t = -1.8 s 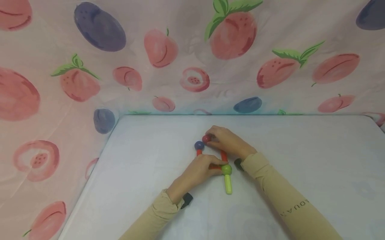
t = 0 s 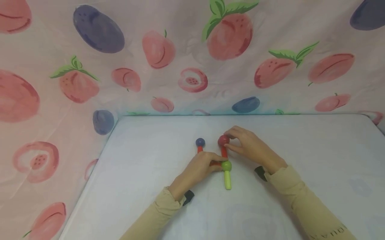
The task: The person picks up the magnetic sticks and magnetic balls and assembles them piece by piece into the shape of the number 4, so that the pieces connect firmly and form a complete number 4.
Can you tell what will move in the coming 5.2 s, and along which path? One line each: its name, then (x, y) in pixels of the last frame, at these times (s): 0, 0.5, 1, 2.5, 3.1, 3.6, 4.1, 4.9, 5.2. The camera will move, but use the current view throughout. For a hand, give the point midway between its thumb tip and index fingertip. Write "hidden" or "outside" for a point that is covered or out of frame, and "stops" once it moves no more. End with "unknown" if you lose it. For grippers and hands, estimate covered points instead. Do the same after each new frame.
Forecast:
red magnetic ball: (224, 140) (229, 143) (234, 150) (238, 170) (238, 176) (236, 186) (234, 191) (233, 194) (232, 194)
left hand: (226, 165) (226, 166) (228, 167) (229, 173) (230, 175) stops
right hand: (225, 143) (230, 147) (235, 154) (240, 172) (240, 179) (236, 188) (234, 193) (233, 196) (233, 196)

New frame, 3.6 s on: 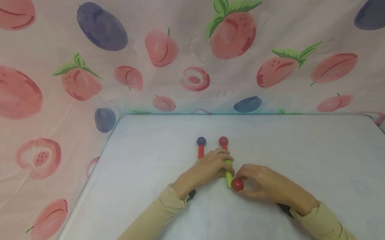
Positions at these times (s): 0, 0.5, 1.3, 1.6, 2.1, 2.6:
red magnetic ball: (238, 185) (236, 190) (234, 193) stops
right hand: (237, 187) (235, 192) (235, 195) stops

